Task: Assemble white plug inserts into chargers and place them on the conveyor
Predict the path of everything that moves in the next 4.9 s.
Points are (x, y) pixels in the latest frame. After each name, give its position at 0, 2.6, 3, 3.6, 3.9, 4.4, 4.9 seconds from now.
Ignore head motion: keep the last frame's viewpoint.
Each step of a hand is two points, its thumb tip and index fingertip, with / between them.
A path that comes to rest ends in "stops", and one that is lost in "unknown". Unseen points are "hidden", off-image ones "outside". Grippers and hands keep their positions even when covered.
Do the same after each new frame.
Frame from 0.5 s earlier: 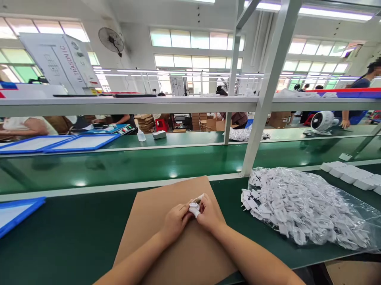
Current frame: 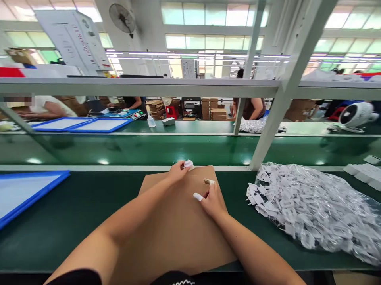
white charger with plug: (189, 165) hidden hidden hidden (80, 142) stops
right hand: (196, 194)/(204, 182) (192, 203)/(195, 189) (192, 206)/(194, 189) (194, 204)/(197, 192) (198, 202)/(197, 191) (199, 201)/(198, 193) (202, 202)/(199, 194)

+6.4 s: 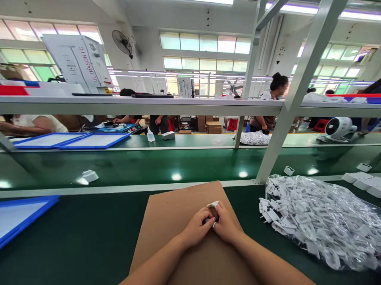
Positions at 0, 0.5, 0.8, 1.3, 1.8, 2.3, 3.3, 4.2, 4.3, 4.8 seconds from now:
white plug insert: hidden hidden hidden hidden hidden hidden hidden (258, 202) (250, 198) (230, 198)
left hand: (215, 217)/(213, 224) (215, 218)/(213, 224) (211, 224)/(215, 223) (210, 230)/(216, 224) (210, 230)/(216, 224) (213, 233)/(217, 225) (217, 224)/(218, 225) (212, 218)/(212, 217) (211, 217)/(211, 217) (220, 187)/(214, 181)
right hand: (215, 222)/(211, 214) (216, 222)/(210, 214) (212, 220)/(209, 213) (210, 219)/(209, 213) (211, 219)/(211, 215) (211, 220)/(209, 213) (216, 221)/(213, 217) (261, 205)/(260, 199) (253, 203)/(251, 196) (227, 195)/(228, 198)

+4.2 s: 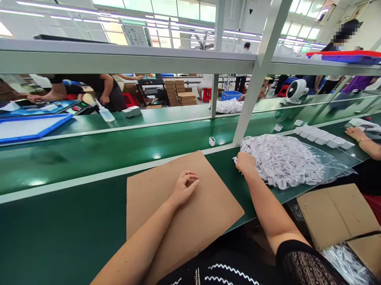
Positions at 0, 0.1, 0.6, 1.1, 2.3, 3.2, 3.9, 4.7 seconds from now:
white charger body: (212, 141) (212, 141) (212, 141) (204, 141) (174, 183) (181, 187) (186, 184) (192, 182)
white plug insert: (236, 160) (229, 158) (215, 160) (215, 163) (193, 177) (174, 188) (174, 187) (186, 186)
left hand: (197, 180)/(198, 179) (197, 180)/(197, 179) (202, 155)/(196, 150) (200, 146)/(199, 143) (193, 185)/(189, 179) (196, 187)/(192, 185) stops
right hand: (238, 162)/(237, 157) (231, 161)/(229, 157) (209, 159)/(210, 162) (211, 159)/(211, 159) (199, 180)/(197, 174) (192, 181)/(185, 178) (192, 180)/(185, 181) (194, 183)/(186, 178)

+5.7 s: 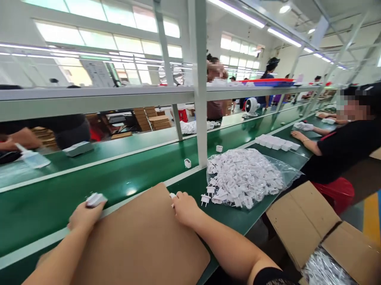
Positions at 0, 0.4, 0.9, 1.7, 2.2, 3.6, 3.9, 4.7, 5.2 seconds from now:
white charger body: (96, 200) (60, 215) stops
white plug insert: (94, 197) outside stops
white charger body: (188, 163) (188, 163) (179, 163) (113, 242) (108, 250) (108, 253) (97, 219) outside outside
white plug insert: (173, 196) (171, 209) (171, 211) (99, 237) (73, 266) (112, 248) (100, 214) outside outside
white charger body: (219, 148) (219, 148) (219, 148) (219, 148) (219, 148) (219, 148) (219, 148) (219, 148) (155, 185)
white plug insert: hidden hidden hidden hidden hidden (197, 200) (201, 197) (163, 208) (173, 202)
left hand: (107, 198)/(97, 200) (150, 175)/(144, 171) (183, 167)/(178, 163) (160, 232)/(151, 209) (156, 230)/(154, 230) (159, 232)/(158, 227) (138, 205)/(136, 197) (152, 176)/(144, 165) (156, 189)/(154, 186)
right hand: (177, 210)/(173, 202) (169, 218)/(165, 203) (166, 223)/(163, 211) (154, 210)/(157, 208) (155, 222)/(148, 226) (163, 222)/(151, 212) (212, 201)/(200, 198) (160, 208)/(164, 203) (174, 198)/(172, 194)

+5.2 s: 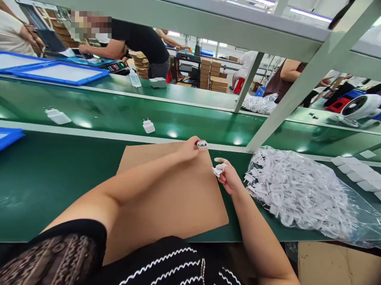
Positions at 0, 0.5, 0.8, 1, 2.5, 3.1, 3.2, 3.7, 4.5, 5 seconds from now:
white charger body: (202, 145) (163, 176) (158, 178) (154, 178) (151, 179) (160, 136) (155, 125) (149, 122) (104, 118) (104, 118)
white plug insert: (218, 171) (202, 174) (192, 170) (177, 175) (169, 176) (166, 132) (159, 121) (149, 118) (98, 111) (98, 111)
left hand: (203, 149)/(202, 145) (197, 181)/(196, 175) (197, 181)/(196, 177) (196, 180)/(197, 177) (198, 181)/(197, 178) (178, 139)/(178, 133) (171, 129)/(169, 125) (162, 126)/(147, 117) (193, 173)/(194, 159) (184, 176)/(192, 171)
right hand: (218, 167)/(216, 162) (204, 173)/(210, 171) (205, 168)/(206, 166) (197, 174)/(194, 169) (198, 174)/(196, 171) (195, 171)/(205, 157) (194, 172)/(204, 157) (194, 174)/(202, 161) (202, 177)/(209, 169) (189, 175)/(195, 164)

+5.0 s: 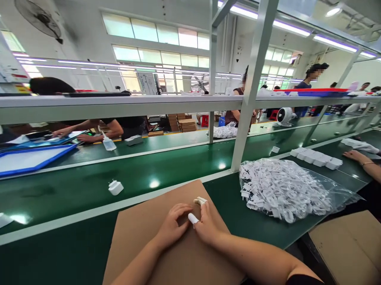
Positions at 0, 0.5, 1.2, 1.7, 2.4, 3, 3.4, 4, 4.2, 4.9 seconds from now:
white plug insert: hidden hidden hidden hidden hidden hidden hidden (214, 186) (212, 185) (195, 215)
left hand: (187, 220)/(193, 211) (190, 225)/(192, 227) (189, 225)/(189, 228) (194, 223)/(191, 226) (193, 223)/(192, 225) (193, 223)/(192, 225) (193, 223)/(192, 225) (192, 223)/(193, 223) (192, 223)/(192, 223) (187, 213)/(187, 215)
right hand: (192, 217)/(193, 202) (191, 223)/(188, 217) (191, 223)/(189, 220) (201, 211)/(199, 204) unknown

